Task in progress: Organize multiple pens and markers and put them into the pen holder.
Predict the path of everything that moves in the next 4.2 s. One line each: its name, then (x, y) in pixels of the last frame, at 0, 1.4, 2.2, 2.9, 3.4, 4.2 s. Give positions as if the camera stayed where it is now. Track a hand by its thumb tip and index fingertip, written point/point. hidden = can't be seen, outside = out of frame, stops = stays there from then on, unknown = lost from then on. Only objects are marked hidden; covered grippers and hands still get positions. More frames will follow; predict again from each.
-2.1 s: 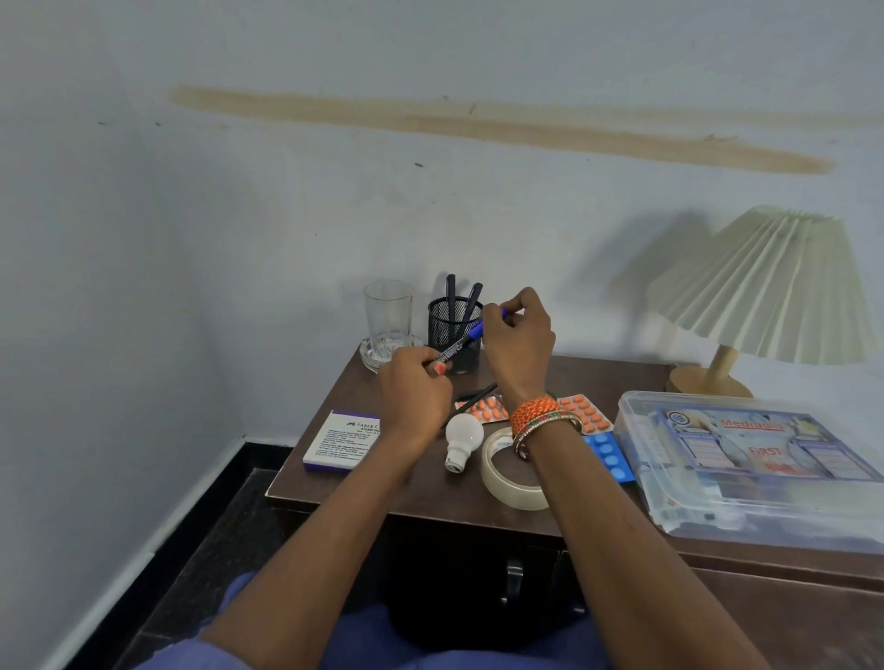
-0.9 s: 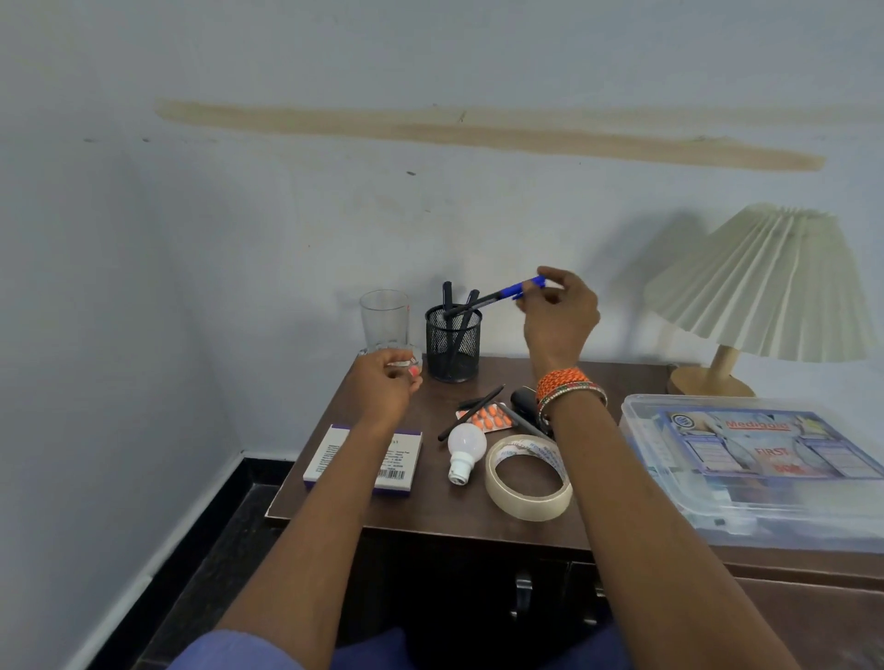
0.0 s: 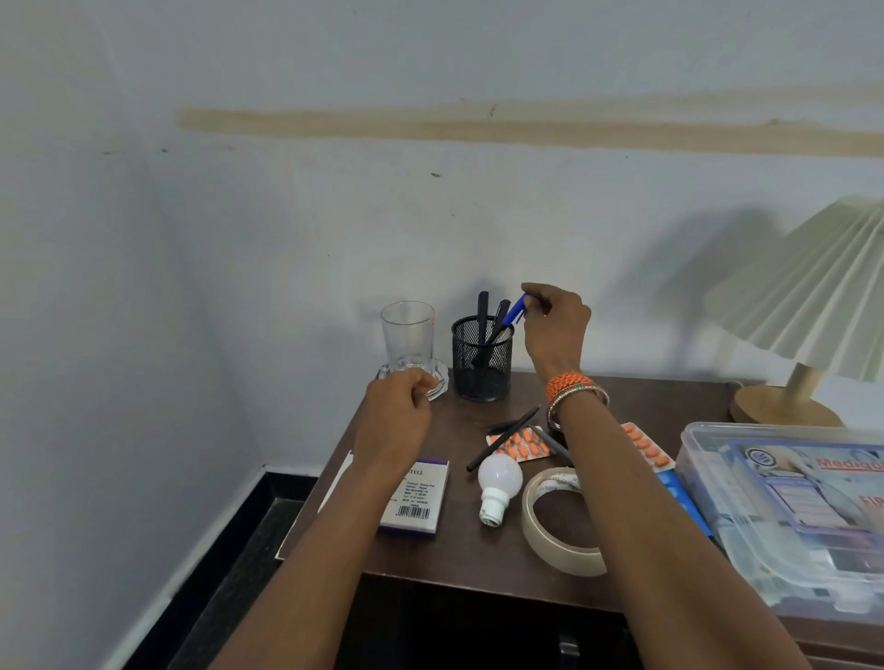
black pen: (503, 438) (503, 438) (488, 404) (458, 395) (485, 343) (506, 327)
black pen cap: (499, 428) (499, 428) (499, 428) (497, 427) (554, 294) (535, 293)
left hand: (417, 389)/(436, 381) (457, 413)/(479, 395) (473, 418)/(471, 425) (429, 408)/(433, 409) (444, 368)/(451, 366) (473, 362)/(473, 358)
right hand: (534, 301)/(525, 290) (558, 381)/(536, 376) (508, 394)/(495, 392) (509, 415)/(500, 417) (552, 297)/(551, 277) (549, 275)/(542, 281)

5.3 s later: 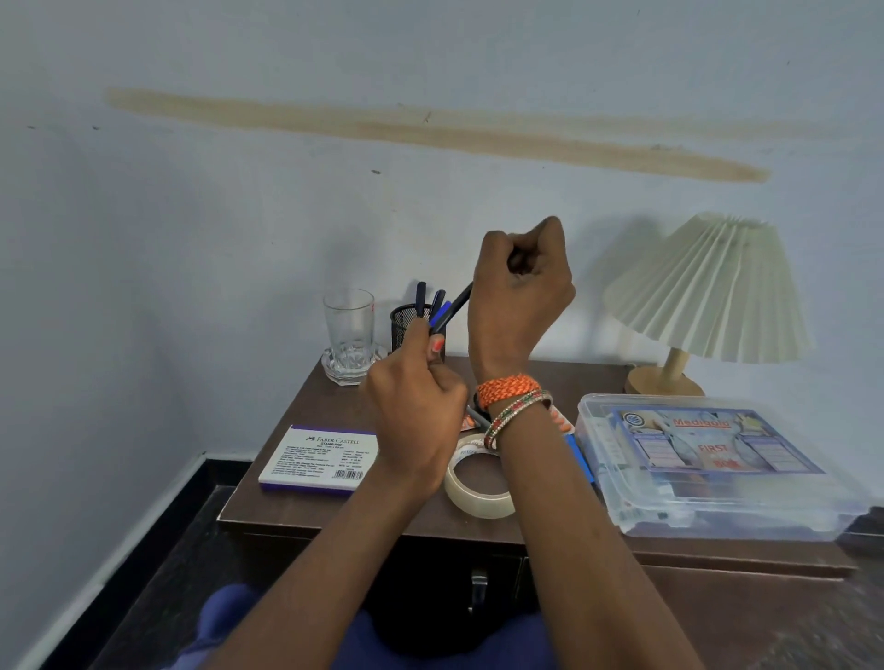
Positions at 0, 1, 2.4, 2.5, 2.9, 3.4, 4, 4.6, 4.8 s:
black pen: (456, 305) (424, 286) (377, 321) stops
black pen cap: (515, 260) (451, 247) (384, 302) stops
grey and white click pen: (479, 417) (479, 417) (479, 417) (479, 417) (479, 417) (489, 431) (450, 318) (407, 311) (406, 309)
left hand: (425, 349)/(430, 341) (382, 350)/(380, 320) (401, 343)/(403, 351) (411, 347)/(413, 356) (421, 361)/(423, 368) (414, 366)/(418, 370) (432, 327)/(436, 336) (393, 303)/(404, 297) (394, 304)/(403, 301)
right hand: (504, 244)/(517, 267) (454, 250)/(462, 239) (491, 289)/(484, 290) (503, 330)/(503, 325) (491, 417)/(513, 397) (507, 434)/(523, 434) (458, 335)/(455, 341) (473, 305)/(432, 313) (471, 302)/(444, 315)

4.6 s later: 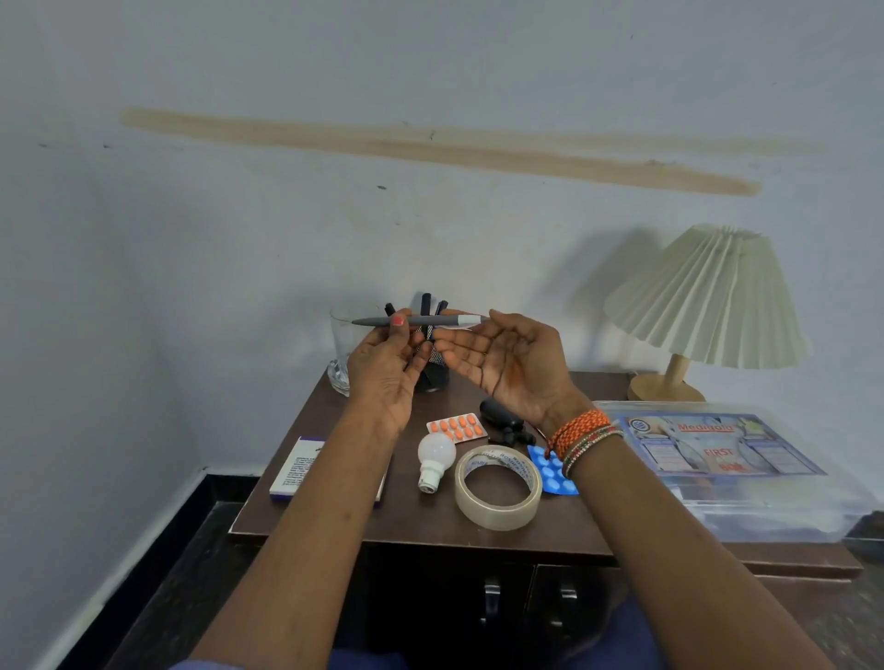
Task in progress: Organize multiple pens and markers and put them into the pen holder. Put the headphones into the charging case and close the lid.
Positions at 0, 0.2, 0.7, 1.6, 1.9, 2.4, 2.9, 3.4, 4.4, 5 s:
grey and white click pen: (420, 321) (419, 319) (415, 318) (437, 360) (446, 294) (435, 317) (438, 337) (438, 337) (438, 337) hidden
black earbud charging case with orange interior: (500, 413) (500, 413) (500, 413) (500, 413) (500, 413) (500, 413) (500, 413) (500, 413) (501, 411) (488, 329)
left hand: (404, 313)/(415, 308) (405, 314)/(413, 311) (401, 313)/(413, 310) (436, 380)/(439, 372) (418, 361)/(403, 323) (381, 374)/(375, 347) (378, 374)/(377, 353) (381, 374)/(382, 354) (444, 382)/(458, 366) (464, 350)/(439, 319)
right hand: (483, 314)/(444, 323) (482, 311)/(456, 324) (474, 308)/(452, 319) (451, 349)/(441, 342) (480, 267)/(484, 267) (458, 283)/(452, 285) (452, 321)/(454, 319) (467, 299)/(464, 300) (488, 412)/(516, 396) (472, 348)/(492, 322)

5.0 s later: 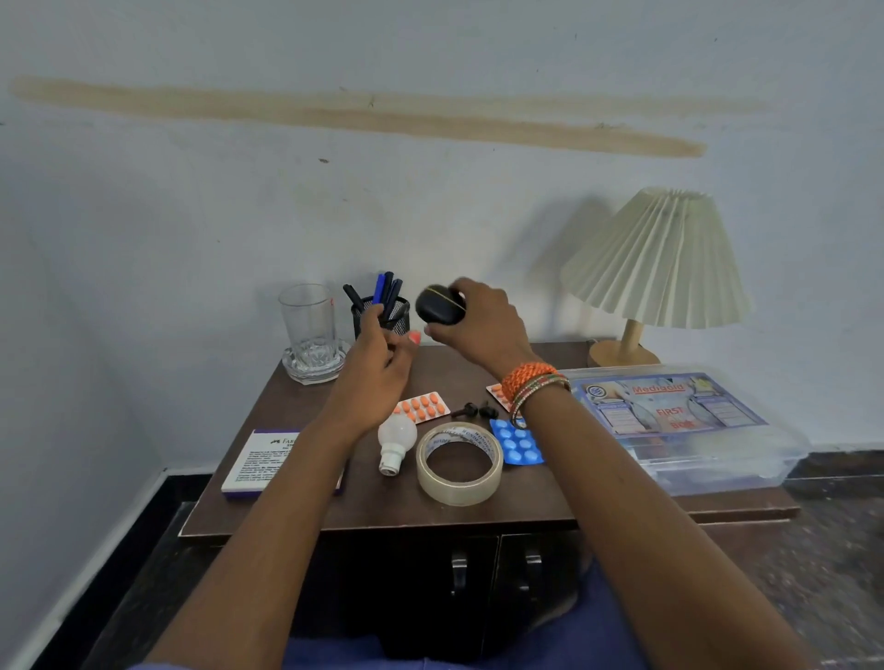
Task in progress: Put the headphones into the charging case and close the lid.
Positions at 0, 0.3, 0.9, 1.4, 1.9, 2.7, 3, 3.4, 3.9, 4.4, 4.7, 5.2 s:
black earbud charging case with orange interior: (441, 305) (413, 316) (405, 309) (420, 312) (402, 321) (404, 319) (404, 316) (410, 319) (409, 325) (399, 323) stops
black earbud: (488, 412) (488, 412) (488, 412) (488, 412) (488, 412) (495, 298) (456, 278) (439, 310) (430, 318) (415, 317) (420, 319) (413, 321)
left hand: (416, 328)/(390, 298) (394, 316)/(389, 295) (396, 319)/(389, 289) (407, 320)/(386, 267) (389, 329)/(378, 285) (392, 328)/(378, 283) (392, 328)/(378, 280) (399, 329)/(388, 280) (399, 334)/(390, 287) (386, 330)/(374, 286) stops
right hand: (427, 326)/(446, 298) (412, 342)/(403, 293) (421, 300)/(420, 263) (443, 267)/(438, 287) (494, 366)/(479, 371) (478, 304)/(478, 306) (468, 276)/(454, 268) (453, 299)/(434, 292) (438, 308)/(435, 310) (486, 300)/(464, 291) (474, 391)/(459, 390) (471, 398)/(463, 397)

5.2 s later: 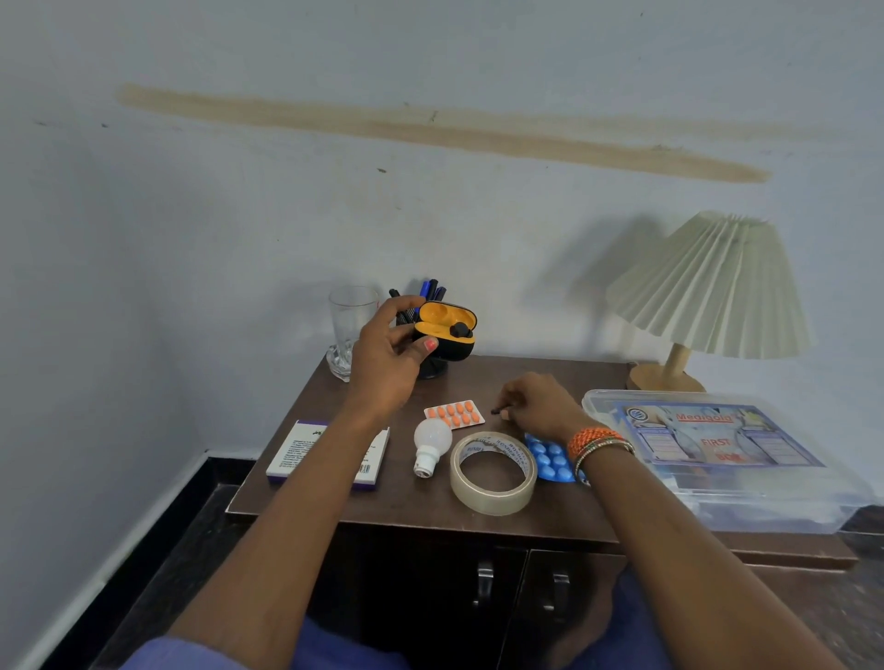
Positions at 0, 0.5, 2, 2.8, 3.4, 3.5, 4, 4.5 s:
black earbud charging case with orange interior: (446, 332) (460, 338) (469, 338) (463, 340) (459, 339) (460, 345) (500, 314) (490, 365)
black earbud: (460, 329) (476, 339) (484, 337) hidden hidden hidden hidden hidden
black earbud: (503, 407) (477, 319) (456, 329) hidden hidden hidden hidden hidden
left hand: (431, 338)/(426, 296) (446, 345)/(442, 301) (453, 346)/(448, 301) (448, 341)/(438, 305) (448, 337)/(429, 309) (452, 341)/(431, 320) (442, 356)/(436, 327) (410, 365)/(418, 344)
right hand: (506, 410)/(498, 408) (492, 312)/(479, 302) (491, 314)/(483, 326) (483, 334)/(481, 322) (480, 338)/(476, 322) (470, 356)/(469, 325) (492, 329)/(508, 306) (483, 373)/(494, 355)

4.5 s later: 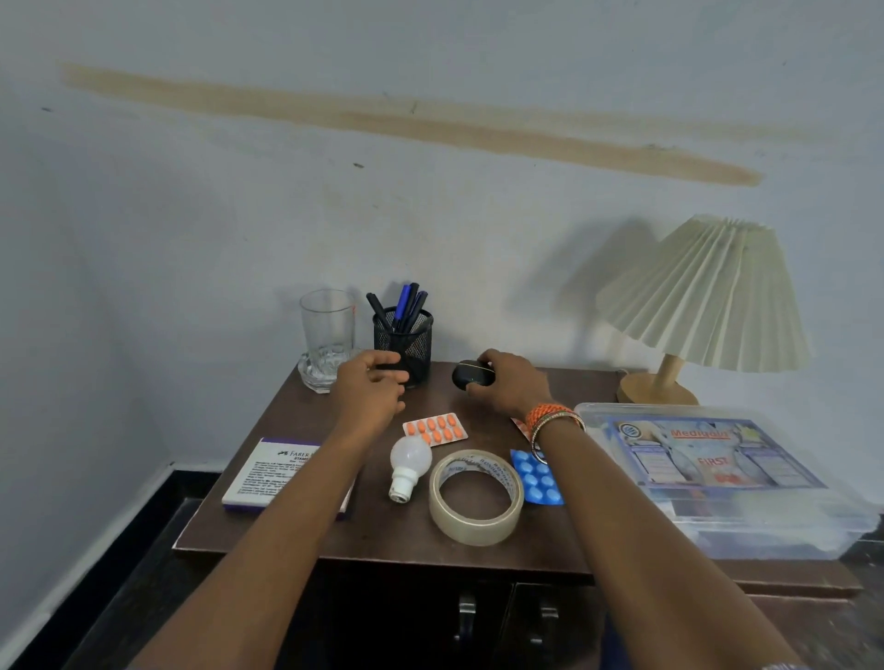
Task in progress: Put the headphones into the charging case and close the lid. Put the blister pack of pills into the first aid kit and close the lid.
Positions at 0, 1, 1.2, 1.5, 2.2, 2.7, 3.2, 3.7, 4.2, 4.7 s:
clear plastic first aid box: (718, 472) (718, 472) (718, 472) (718, 472) (718, 472) (698, 481) (637, 467) (661, 476) (662, 478) (706, 528)
left hand: (387, 378)/(396, 354) (384, 375)/(408, 372) (386, 378)/(409, 377) (399, 380)/(419, 373) (560, 522)/(551, 455) (520, 489)/(548, 457) (493, 470)/(516, 431) (539, 551)/(562, 491) (582, 483)/(591, 450) (652, 433)/(638, 416)
right hand: (467, 384)/(479, 364) (464, 376)/(468, 358) (468, 366)/(471, 346) (495, 293)/(484, 277) (607, 410)/(605, 395) (717, 440)/(758, 447) (683, 454)/(716, 449) (741, 557)/(715, 464) (752, 542)/(741, 470) (834, 489)/(807, 461)

